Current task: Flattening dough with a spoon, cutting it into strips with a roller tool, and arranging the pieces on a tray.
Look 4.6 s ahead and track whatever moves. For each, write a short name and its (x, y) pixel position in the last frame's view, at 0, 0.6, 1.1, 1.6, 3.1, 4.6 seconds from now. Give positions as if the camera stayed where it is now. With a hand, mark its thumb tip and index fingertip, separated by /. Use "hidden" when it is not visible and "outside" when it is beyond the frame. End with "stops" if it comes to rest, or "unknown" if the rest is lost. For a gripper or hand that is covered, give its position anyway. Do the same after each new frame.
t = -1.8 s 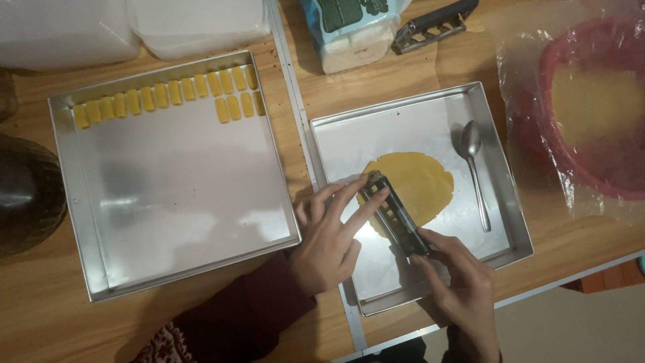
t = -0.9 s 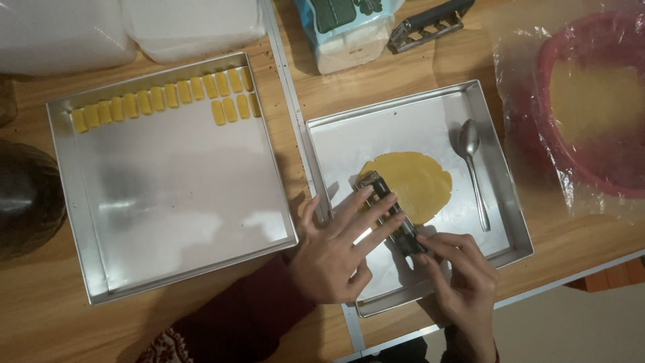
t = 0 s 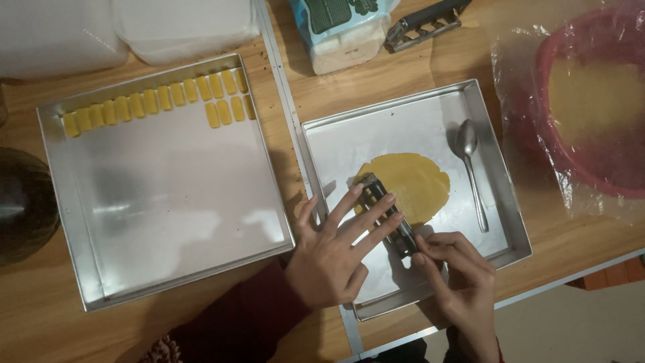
dark slotted dough cutter: (387, 216) (386, 214) (386, 215) (392, 223) (383, 227) (376, 228)
left hand: (359, 262)/(397, 216) (362, 249)/(401, 213) (357, 238)/(402, 211) (339, 246)/(376, 201) (333, 232)/(322, 179) (333, 231)/(327, 181)
right hand: (414, 257)/(414, 246) (414, 254)/(414, 247) (416, 252)/(415, 249) (489, 211)/(485, 199) (312, 125)/(323, 109) (310, 126)/(318, 111)

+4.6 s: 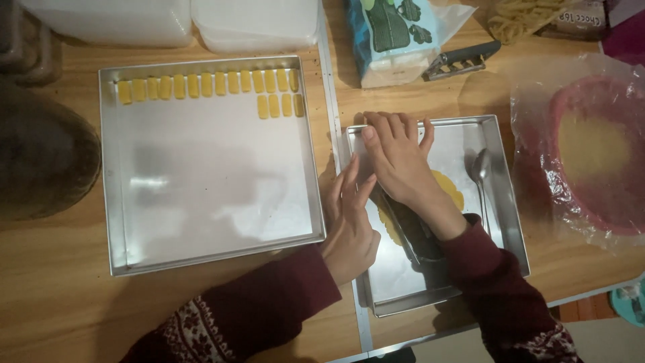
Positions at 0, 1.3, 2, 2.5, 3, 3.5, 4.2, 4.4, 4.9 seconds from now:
right hand: (368, 127)/(366, 117) (396, 179)/(391, 144) (399, 179)/(384, 145) (425, 183)/(410, 142) (423, 188)/(417, 151) (419, 189)/(417, 151) (390, 156)/(389, 125) (395, 156)/(381, 126) (390, 154)/(387, 121)

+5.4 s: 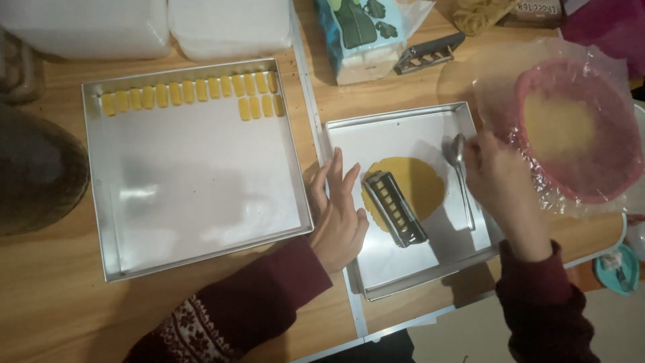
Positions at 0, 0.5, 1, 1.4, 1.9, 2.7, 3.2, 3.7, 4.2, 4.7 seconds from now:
metal spoon: (461, 177) (463, 175) (462, 176) (505, 160) (472, 186) (461, 215) (468, 224) (473, 229) (480, 222) (476, 216)
left hand: (353, 210)/(361, 171) (355, 211)/(364, 171) (360, 211)/(367, 168) (358, 210)/(368, 171) (375, 235)/(409, 200) (371, 233)/(405, 199) stops
right hand: (469, 148)/(471, 153) (471, 177)/(470, 180) (464, 181)/(469, 176) (485, 167)/(486, 157) (451, 189)/(505, 168) (444, 216)/(501, 213) (468, 235)/(493, 229) (478, 231)/(495, 229) (489, 210)/(499, 220) (484, 205)/(511, 202)

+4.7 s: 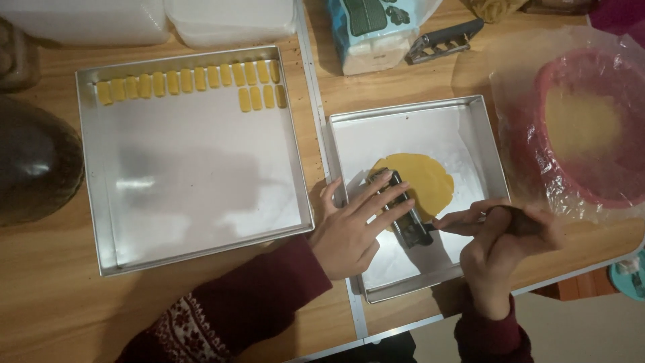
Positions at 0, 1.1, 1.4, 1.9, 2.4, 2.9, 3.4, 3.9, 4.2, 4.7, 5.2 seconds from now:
metal spoon: (486, 224) (485, 273) (463, 258) (466, 254) (463, 255) (457, 238) (455, 236) (464, 232) (460, 226) (454, 227) (463, 227)
left hand: (371, 232)/(412, 203) (366, 236)/(412, 202) (364, 238)/(412, 201) (365, 234)/(413, 202) (361, 235)/(413, 202) (367, 238)/(413, 201) (370, 237)/(410, 195) (369, 237)/(409, 194) stops
right hand: (494, 211)/(525, 212) (541, 320)/(550, 305) (465, 262)/(436, 243) (457, 249)/(478, 267) (459, 253)/(444, 240) (457, 231)/(469, 251) (441, 232)/(466, 247) (452, 227)/(479, 240) (460, 223)/(473, 230) (444, 219)/(464, 233) (458, 221)/(476, 238)

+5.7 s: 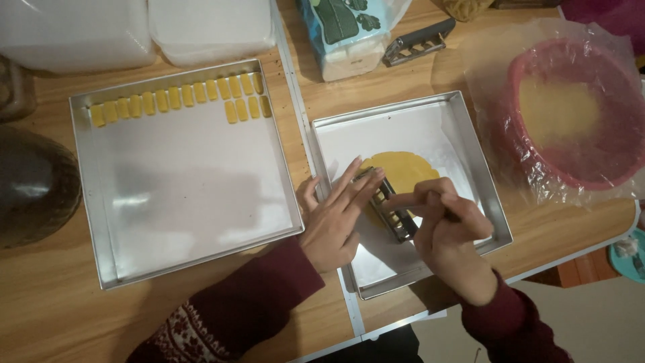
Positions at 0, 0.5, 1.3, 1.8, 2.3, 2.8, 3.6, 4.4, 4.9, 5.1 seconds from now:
metal spoon: (441, 207) (419, 196) (411, 190) (399, 189) (480, 182) (449, 188) (449, 185) (442, 188) (442, 183) (437, 184)
left hand: (345, 230)/(383, 174) (346, 231)/(381, 172) (347, 231)/(376, 171) (347, 233)/(364, 165) (345, 229)/(382, 176) (356, 234)/(393, 180) (352, 235)/(393, 180) (341, 227)/(388, 182) stops
right hand: (446, 209)/(452, 200) (424, 203)/(420, 199) (415, 190)/(410, 192) (404, 195)/(394, 193) (504, 158)/(525, 169) (437, 189)/(462, 182) (438, 201)/(458, 183) (442, 181)/(461, 175) (458, 168)/(476, 164) (453, 171)/(463, 167)

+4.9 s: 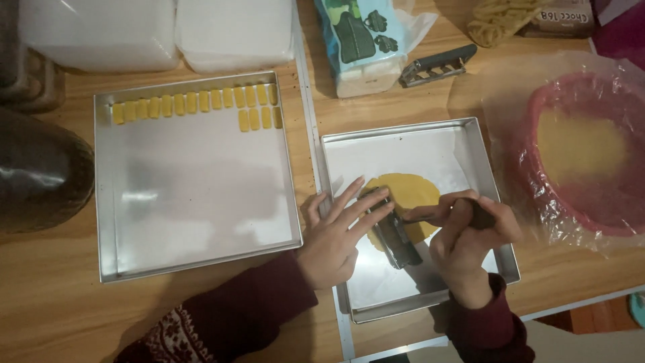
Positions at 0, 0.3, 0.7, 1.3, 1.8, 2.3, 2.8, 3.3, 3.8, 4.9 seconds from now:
metal spoon: (448, 214) (443, 214) (458, 212) (435, 180) (388, 189) (389, 189) (389, 186) (390, 184) (398, 196) (410, 192)
left hand: (340, 244)/(391, 207) (339, 244)/(390, 207) (338, 243)/(384, 198) (344, 240)/(362, 185) (349, 243)/(353, 186) stops
right hand: (467, 200)/(485, 199) (461, 202)/(472, 200) (484, 197)/(509, 203) (449, 168)/(455, 168) (411, 175)/(416, 175) (409, 177)/(414, 173) (408, 170)/(417, 171) (410, 169)/(418, 170) (415, 178)/(432, 182) (425, 176)/(441, 179)

